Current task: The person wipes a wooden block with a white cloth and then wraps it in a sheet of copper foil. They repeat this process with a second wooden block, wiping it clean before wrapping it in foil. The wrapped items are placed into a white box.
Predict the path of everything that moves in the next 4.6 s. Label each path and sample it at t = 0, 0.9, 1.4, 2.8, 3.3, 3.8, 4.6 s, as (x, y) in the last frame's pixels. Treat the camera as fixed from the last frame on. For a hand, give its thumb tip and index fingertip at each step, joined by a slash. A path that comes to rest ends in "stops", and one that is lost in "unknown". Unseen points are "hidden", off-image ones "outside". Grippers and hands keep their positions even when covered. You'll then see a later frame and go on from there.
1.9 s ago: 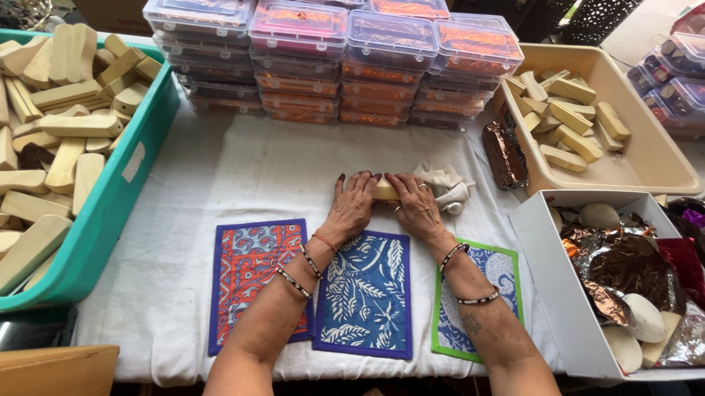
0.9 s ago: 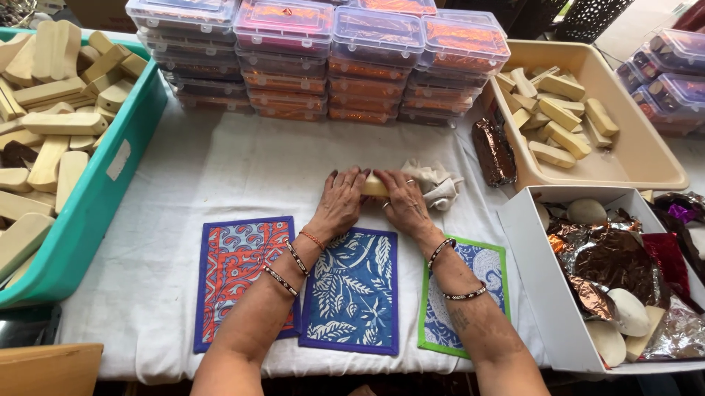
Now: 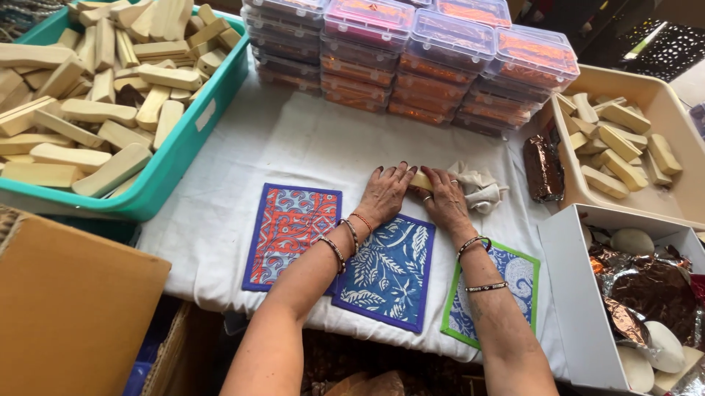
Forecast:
copper and silver foil sheet: (650, 291) (650, 291) (650, 291) (650, 291) (649, 288) (649, 289) (691, 286)
right hand: (420, 191)/(423, 166) (421, 192)/(427, 168) (420, 192)/(425, 169) (431, 209)/(440, 179) (655, 264)/(666, 264) (652, 292)/(666, 292) outside

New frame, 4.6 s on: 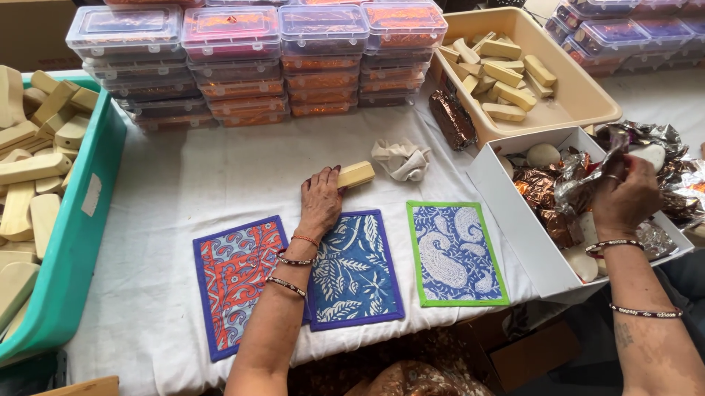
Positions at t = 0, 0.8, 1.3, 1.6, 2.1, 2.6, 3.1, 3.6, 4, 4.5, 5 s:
pale wooden block: (354, 176) (329, 157) (310, 146) (332, 148) (350, 172) (346, 177) (366, 160) (369, 157) stops
copper and silver foil sheet: (593, 176) (599, 150) (371, 183) (365, 201) (355, 186) (345, 187) (349, 179) stops
crumpled white cloth: (401, 161) (401, 161) (401, 161) (401, 161) (454, 155) (442, 158) stops
left hand: (344, 188)/(337, 165) (327, 173)/(313, 156) (312, 164)/(294, 151) (321, 172)/(303, 151) (340, 185)/(331, 167) (338, 190)/(336, 168) (328, 193)/(323, 182) (370, 199)/(365, 202) (310, 183)/(302, 179) (362, 204)/(354, 183) (361, 207)/(357, 186)
right hand: (619, 163)/(619, 165) (629, 149)/(630, 144) (370, 167)/(365, 159) (341, 182)/(337, 168) (413, 144)/(422, 130) (355, 188)/(345, 161) (367, 168)/(373, 146) stops

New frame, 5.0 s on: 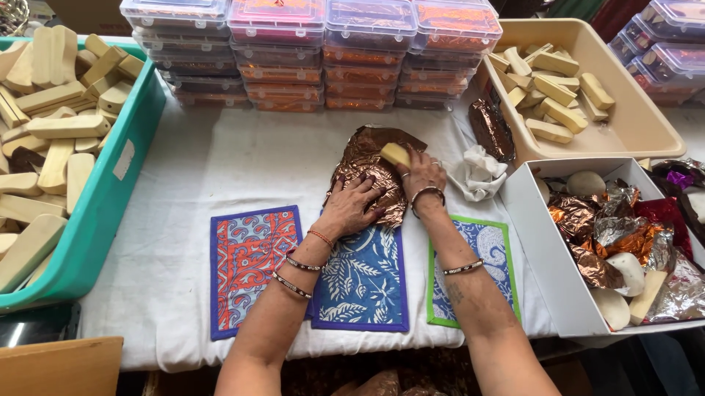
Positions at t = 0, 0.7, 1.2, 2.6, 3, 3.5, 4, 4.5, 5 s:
pale wooden block: (400, 157) (387, 156) (399, 158) (403, 159) (455, 139) (401, 142) (388, 163) (419, 140) (400, 159)
copper and silver foil sheet: (372, 176) (373, 170) (377, 173) (379, 167) (375, 162) (361, 160) (360, 151) (371, 165) (375, 159)
left hand: (383, 210)/(382, 188) (389, 226)/(383, 191) (389, 231)/(385, 191) (376, 203)/(384, 191) (350, 160)/(362, 155) (335, 165)/(336, 156) (361, 178)/(358, 163) (381, 202)/(377, 183) (374, 206)/(374, 193)
right hand: (396, 167)/(410, 150) (392, 162)/(405, 145) (398, 165)/(412, 149) (400, 168)/(415, 150) (441, 142)/(458, 136) (403, 153)/(421, 134) (387, 173)/(397, 151) (412, 149)/(433, 133) (396, 170)/(406, 149)

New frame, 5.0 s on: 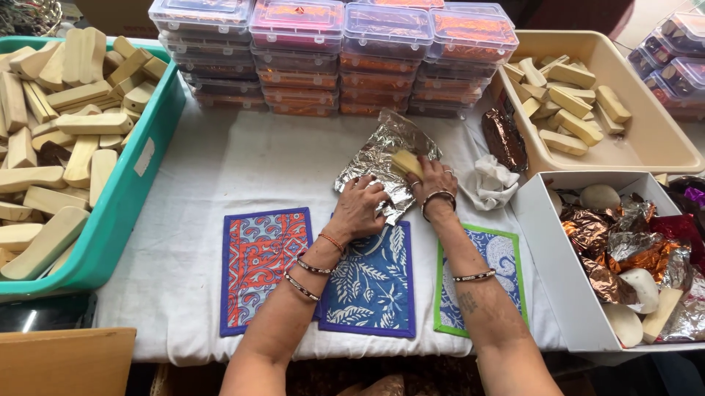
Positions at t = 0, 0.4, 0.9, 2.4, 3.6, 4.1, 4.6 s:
pale wooden block: (410, 166) (405, 155) (394, 170) (405, 158) (392, 183) stops
copper and silver foil sheet: (386, 165) (383, 170) (387, 163) (397, 162) stops
left hand: (382, 212)/(383, 199) (392, 207)/(371, 163) (379, 205)/(376, 177) (393, 211)/(377, 162) (378, 200)/(381, 192) (376, 202)/(383, 188) (376, 192)/(382, 183)
right hand: (406, 177)/(416, 156) (405, 169)/(420, 147) (394, 180)/(402, 158) (409, 170)/(420, 148) (390, 192)/(389, 170) (395, 197)/(393, 176) (395, 192)/(397, 176)

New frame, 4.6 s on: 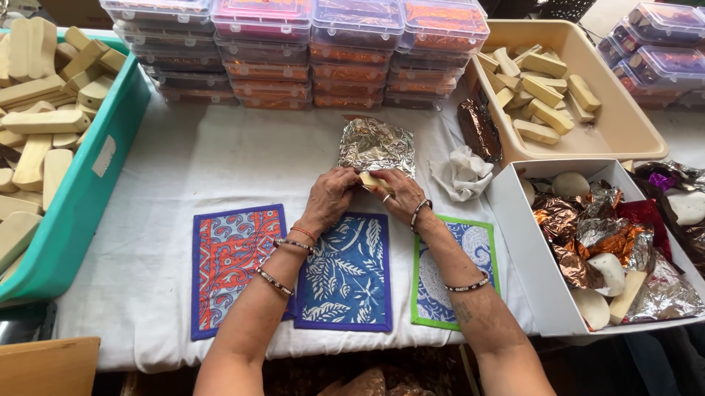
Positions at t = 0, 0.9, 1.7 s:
left hand: (351, 189)/(358, 179) (366, 184)/(356, 172) (356, 190)/(360, 175)
right hand: (371, 188)/(373, 171) (387, 175)/(388, 176) (380, 192)/(380, 175)

